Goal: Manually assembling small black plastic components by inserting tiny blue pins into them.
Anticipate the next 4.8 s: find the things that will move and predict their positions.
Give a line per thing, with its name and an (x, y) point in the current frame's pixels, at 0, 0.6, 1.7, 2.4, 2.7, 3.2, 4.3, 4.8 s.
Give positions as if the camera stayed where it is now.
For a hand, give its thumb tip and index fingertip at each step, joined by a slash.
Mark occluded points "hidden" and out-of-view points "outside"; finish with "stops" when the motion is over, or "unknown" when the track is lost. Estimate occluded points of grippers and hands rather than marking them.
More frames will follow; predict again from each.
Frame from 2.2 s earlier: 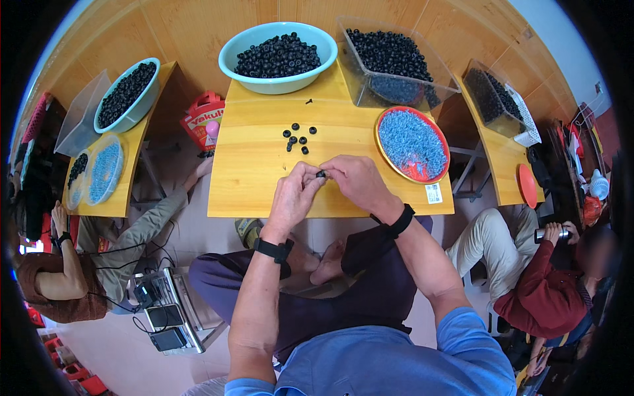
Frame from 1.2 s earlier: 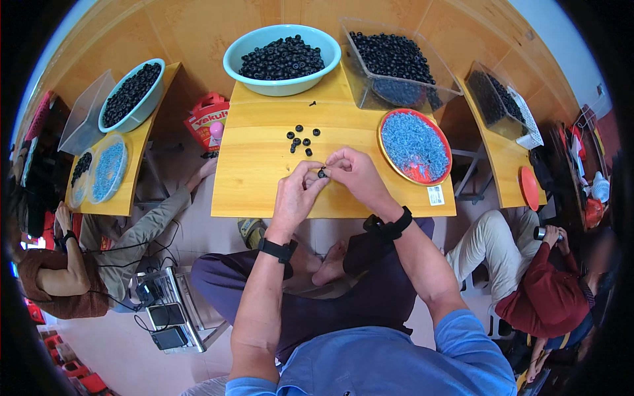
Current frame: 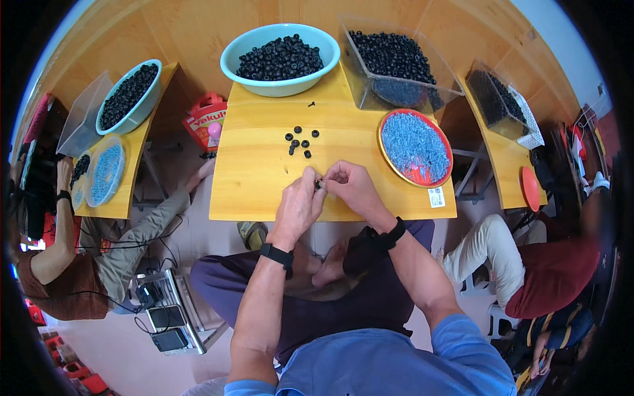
left hand: (324, 187)/(316, 179) (326, 189)/(318, 180) (322, 181)/(318, 177) (323, 181)/(320, 178) (323, 181)/(320, 179) (321, 181)/(318, 179) (294, 168)/(291, 163) (308, 174)/(303, 164)
right hand: (325, 184)/(327, 182) (325, 185)/(327, 184) (482, 181)/(452, 150) (536, 322)/(549, 294) (516, 314)/(531, 285) (507, 292)/(516, 274) (311, 157)/(318, 155) (314, 173)/(317, 170)

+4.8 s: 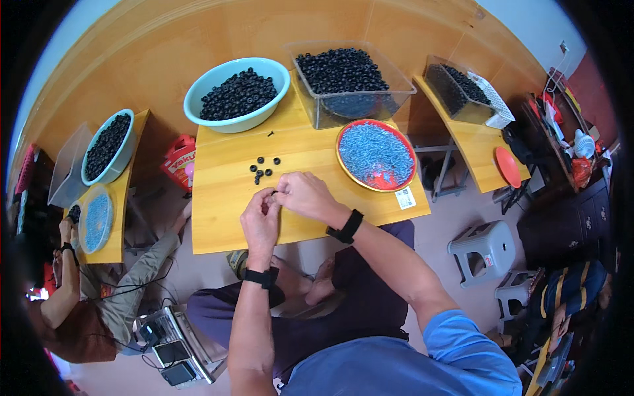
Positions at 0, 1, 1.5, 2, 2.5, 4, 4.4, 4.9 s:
small black plastic wheel: (272, 185) (265, 192) (272, 194) (285, 208) (278, 207) (288, 212) stops
left hand: (276, 200)/(269, 192) (268, 196)/(264, 189) (274, 198)/(268, 191) (286, 212)/(280, 205) (275, 213)/(267, 206) (287, 218)/(283, 213) stops

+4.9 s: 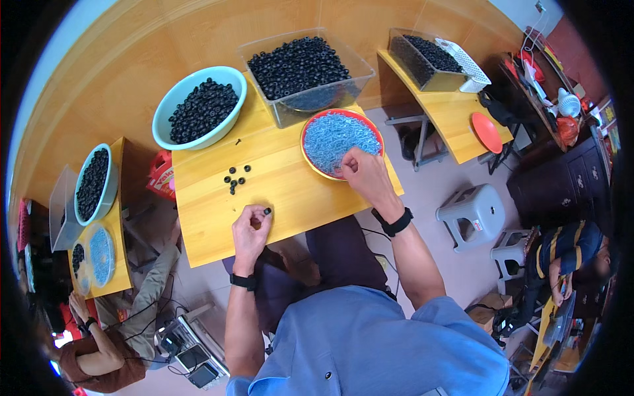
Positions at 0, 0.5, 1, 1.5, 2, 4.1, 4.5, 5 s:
tiny blue pin: (340, 165) (275, 200) (275, 203) (276, 205) (277, 204) (268, 201) (274, 194) (279, 194)
right hand: (347, 165)/(347, 164) (279, 201)/(276, 196) (277, 201)/(276, 199) (278, 201)/(277, 200) (280, 202)/(277, 201) (271, 201)/(270, 199) (276, 193)/(274, 190) (281, 187)/(278, 188)

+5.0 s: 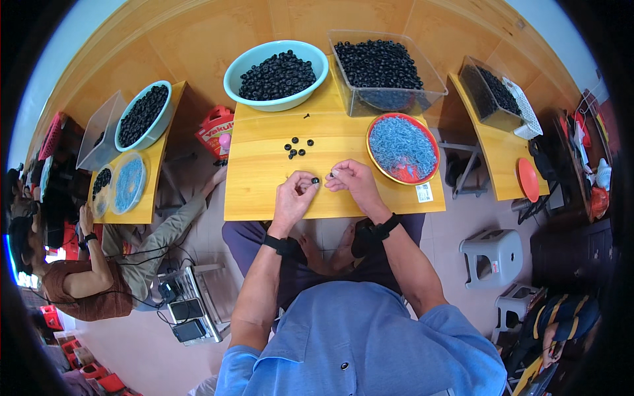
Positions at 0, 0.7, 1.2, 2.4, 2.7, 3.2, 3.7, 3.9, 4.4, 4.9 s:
right hand: (335, 169)/(332, 170) (329, 178)/(328, 178) (327, 183)/(324, 177) (328, 183)/(327, 179) (328, 182)/(327, 179) (328, 182)/(327, 182) (321, 180)/(325, 180) (319, 184)/(320, 181) (323, 177)/(324, 171) (323, 186)/(324, 183)

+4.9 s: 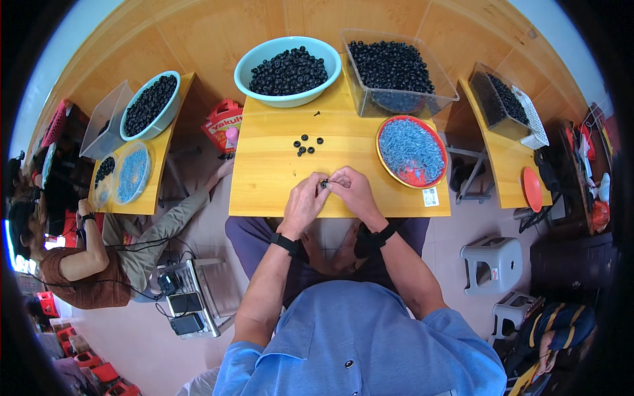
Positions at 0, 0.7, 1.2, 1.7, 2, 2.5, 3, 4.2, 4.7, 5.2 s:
small black plastic wheel: (311, 149) (311, 149) (311, 149) (311, 149) (311, 149) (316, 155) (323, 173) (323, 178) stops
left hand: (329, 188)/(324, 178) (329, 190)/(325, 180) (327, 188)/(321, 182) (322, 178)/(317, 170) (321, 177)/(320, 175) (315, 174)/(314, 171) (322, 178)/(320, 168) (319, 182)/(317, 177) stops
right hand: (329, 184)/(331, 181) (331, 186)/(332, 183) (329, 185)/(331, 183) (339, 167)/(338, 163) (326, 126)/(324, 118) (319, 158)/(322, 151) (327, 173)/(324, 169) (431, 172)/(427, 170) (418, 169)/(419, 170) (415, 163)/(414, 160)

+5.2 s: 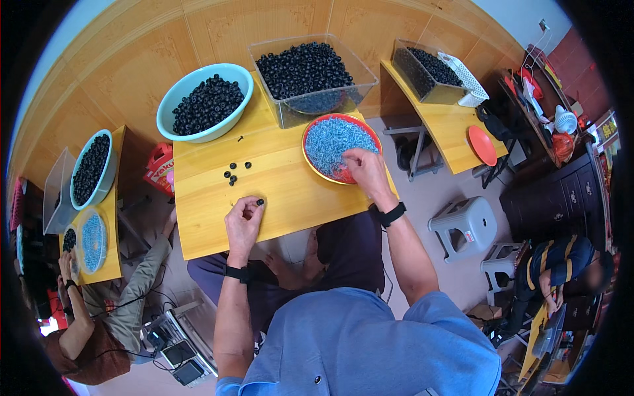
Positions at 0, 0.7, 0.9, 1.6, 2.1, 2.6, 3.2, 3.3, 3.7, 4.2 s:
tiny blue pin: (344, 161) (282, 189) (265, 198) (271, 199) (269, 198) (266, 199) (271, 199) (271, 199) (266, 200) hidden
right hand: (347, 160)/(346, 157) (265, 201)/(262, 198) (268, 199)/(265, 194) (271, 193)/(274, 195) (271, 196)/(271, 195) (271, 203)/(268, 196) (272, 197)/(275, 196) (272, 197)/(276, 196) (269, 198)/(269, 198) (263, 198)/(266, 193)

